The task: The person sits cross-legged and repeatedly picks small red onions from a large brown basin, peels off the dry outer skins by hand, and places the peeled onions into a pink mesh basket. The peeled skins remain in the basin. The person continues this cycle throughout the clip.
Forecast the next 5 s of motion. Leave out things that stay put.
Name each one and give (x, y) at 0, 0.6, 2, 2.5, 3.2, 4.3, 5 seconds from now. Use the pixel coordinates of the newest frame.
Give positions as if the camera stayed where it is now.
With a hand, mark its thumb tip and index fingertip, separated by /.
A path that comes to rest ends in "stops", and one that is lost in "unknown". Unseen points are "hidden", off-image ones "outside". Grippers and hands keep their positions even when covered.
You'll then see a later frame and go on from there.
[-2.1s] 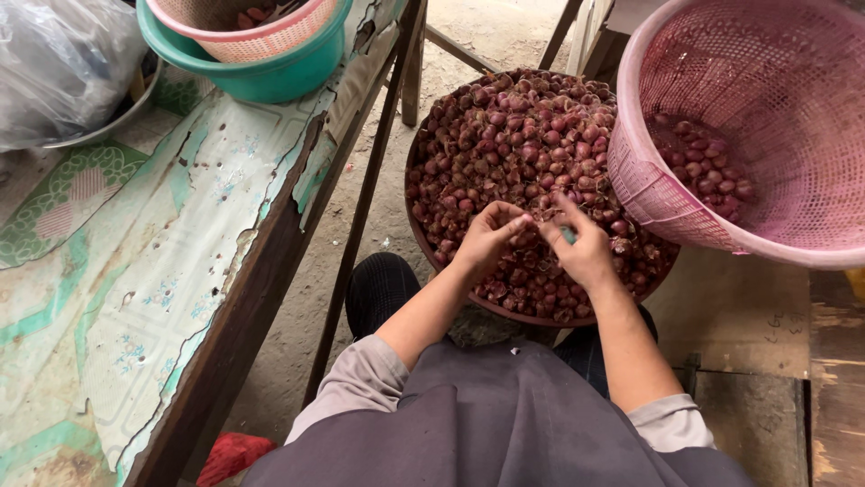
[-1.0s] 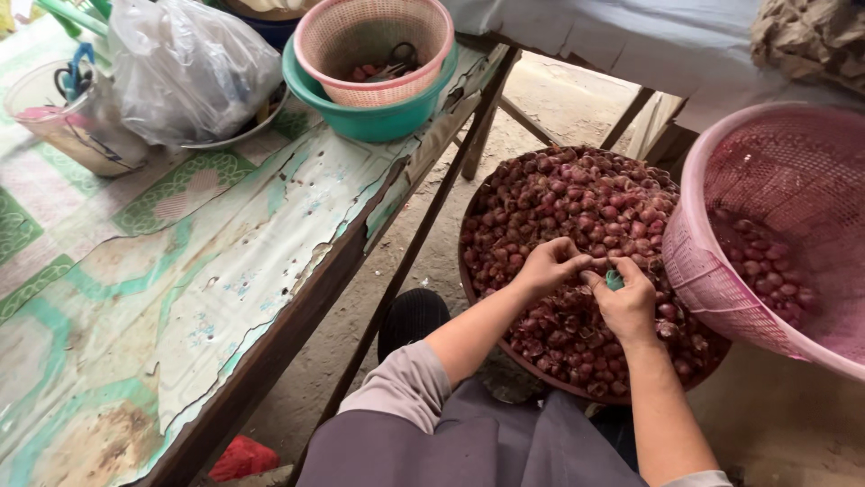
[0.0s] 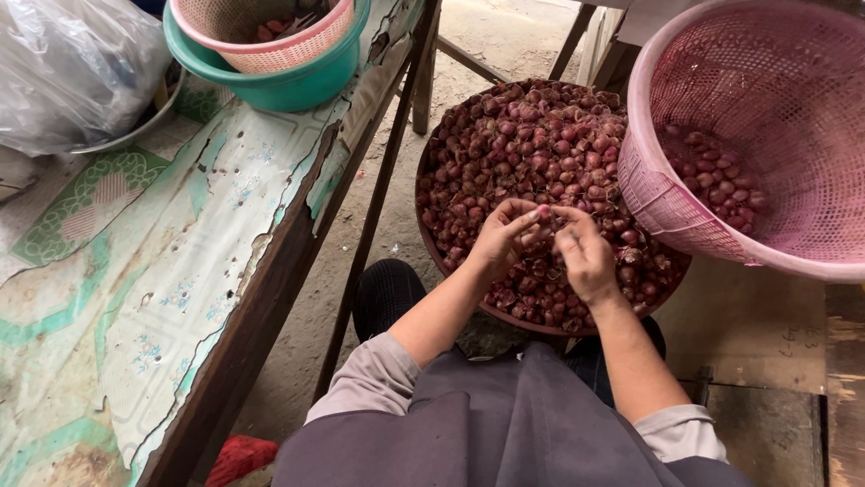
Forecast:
small knife with teal handle: (569, 233) (563, 236) (571, 243) (685, 210) (571, 222) hidden hidden
small red onion: (543, 211) (540, 217) (552, 230) hidden hidden hidden hidden
left hand: (534, 213)/(535, 206) (540, 216)/(537, 213) (544, 232)/(541, 228) (479, 216)/(483, 202) (536, 215)/(539, 210) (535, 223)/(535, 212) (541, 229)/(538, 221)
right hand: (564, 232)/(559, 209) (552, 234)/(553, 216) (547, 243)/(555, 219) (656, 183)/(682, 158) (550, 211)/(554, 210) (556, 235)/(554, 210) (550, 232)/(547, 224)

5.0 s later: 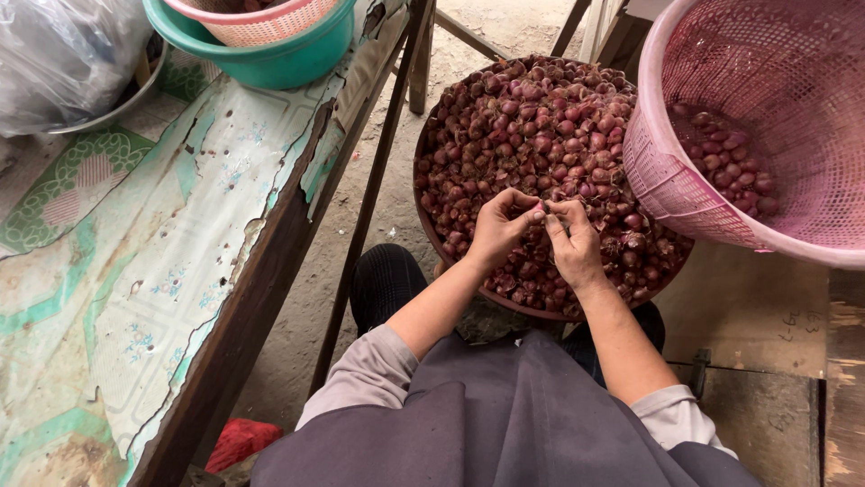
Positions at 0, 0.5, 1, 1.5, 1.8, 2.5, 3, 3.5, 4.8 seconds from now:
small knife with teal handle: hidden (577, 232) (586, 214) (593, 212) (625, 215) (566, 222) (543, 218) (549, 208) hidden
small red onion: (539, 210) (551, 212) (548, 214) (553, 212) (582, 198) hidden hidden hidden hidden
left hand: (540, 211)/(537, 203) (549, 220)/(544, 205) (551, 221)/(547, 207) (546, 220)/(544, 201) (526, 204)/(524, 184) (495, 225)/(500, 215) (491, 215)/(500, 200) (501, 220)/(506, 200) (528, 207)/(524, 202)
right hand: (549, 214)/(547, 206) (570, 202)/(568, 191) (564, 215)/(566, 192) (568, 209)/(573, 189) (594, 202)/(595, 200) (545, 215)/(555, 199) (527, 216)/(532, 198) (526, 210)/(539, 189) (542, 216)/(539, 197)

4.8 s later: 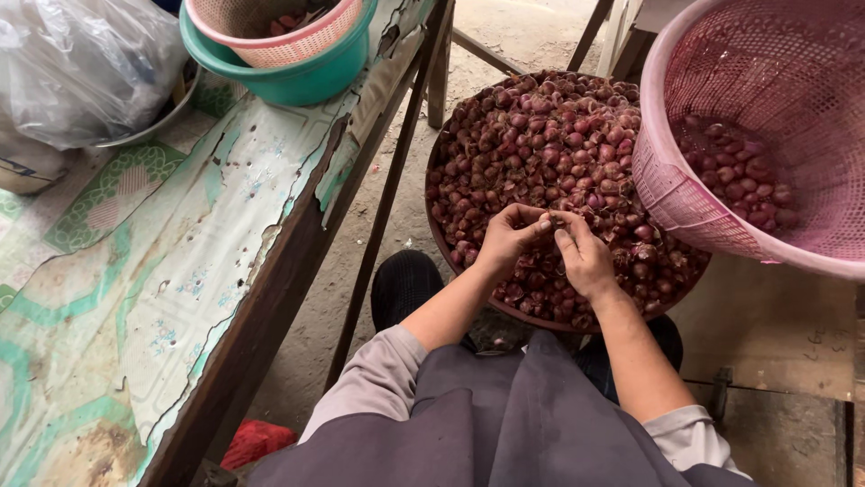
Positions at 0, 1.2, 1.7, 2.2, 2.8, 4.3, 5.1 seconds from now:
left hand: (545, 220)/(542, 215) (540, 218)/(538, 211) (540, 219)/(538, 210) (541, 223)/(536, 212) (538, 218)/(533, 209) (524, 252)/(520, 244) (551, 214)/(552, 204)
right hand: (560, 229)/(556, 210) (557, 235)/(553, 212) (560, 231)/(550, 213) (559, 235)/(554, 213) (560, 233)/(554, 215) (578, 234)/(582, 213) (577, 212)/(579, 193)

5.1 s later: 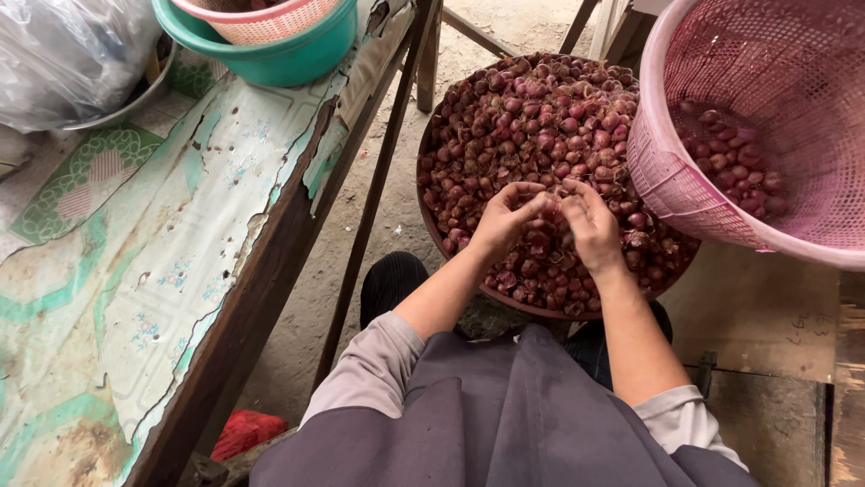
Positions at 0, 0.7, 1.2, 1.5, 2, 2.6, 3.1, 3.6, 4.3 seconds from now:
left hand: (540, 200)/(542, 190) (540, 198)/(550, 195) (544, 198)/(553, 197) (544, 199)/(552, 199) (547, 203)/(546, 187) (545, 208)/(546, 192) (553, 217)/(552, 191) (553, 217)/(552, 191) (548, 208)/(551, 197)
right hand: (566, 197)/(568, 179) (560, 212)/(553, 194) (559, 210)/(557, 198) (556, 208)/(555, 201) (564, 209)/(556, 191) (565, 211)/(556, 194) (560, 206)/(562, 197) (569, 200)/(569, 199) (570, 199)/(574, 199)

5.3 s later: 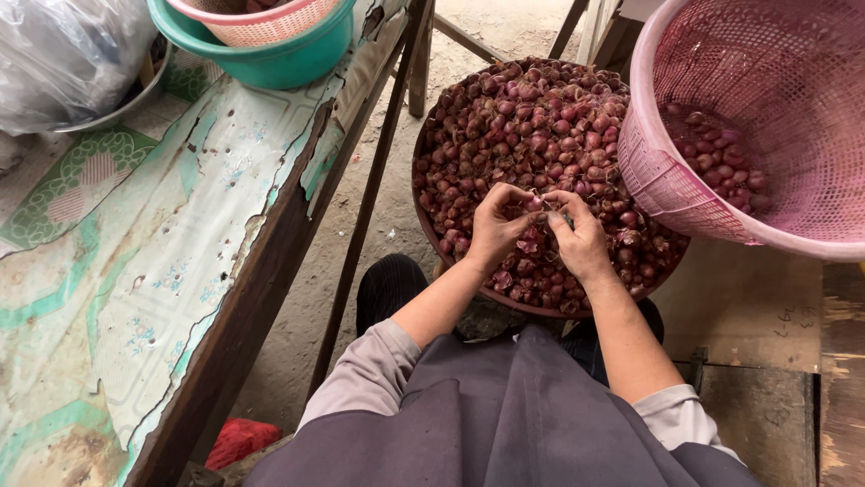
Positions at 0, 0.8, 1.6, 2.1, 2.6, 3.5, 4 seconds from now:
small knife with teal handle: (566, 219) (562, 237) (559, 219) (559, 206) (572, 214) (653, 189) (568, 178)
left hand: (542, 212)/(531, 198) (529, 216)/(530, 202) (518, 188)/(524, 189) (528, 200)/(529, 194) (527, 201)/(524, 189) (549, 241)/(552, 205) (533, 176)/(538, 152)
right hand: (550, 214)/(547, 197) (556, 207)/(551, 198) (533, 218)/(543, 197) (540, 205)/(541, 204) (552, 215)/(560, 174) (627, 164)/(649, 146) (551, 172)/(547, 163)

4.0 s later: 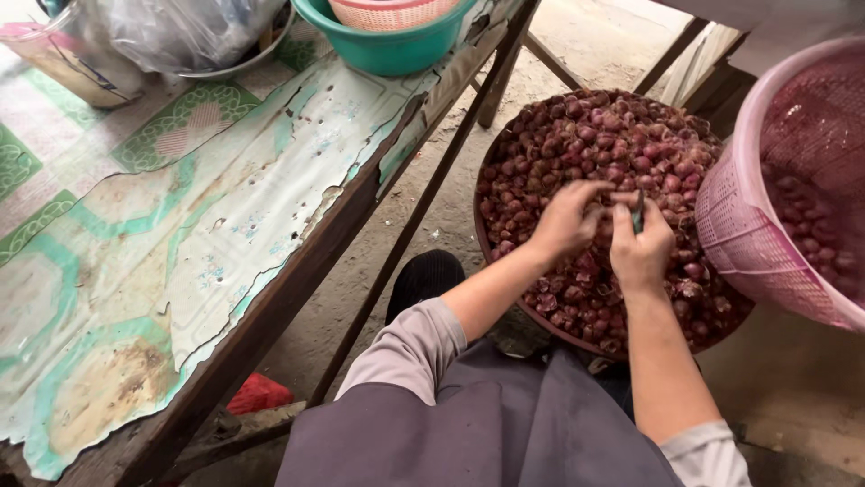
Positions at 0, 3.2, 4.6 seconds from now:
small knife with teal handle: (637, 216) (131, 137) (791, 107)
red plastic mesh basket: hidden outside (709, 20)
left hand: (600, 206)/(611, 184) outside (570, 242)/(577, 237)
right hand: (621, 207)/(618, 197) (74, 95)/(91, 88) (780, 68)/(850, 64)

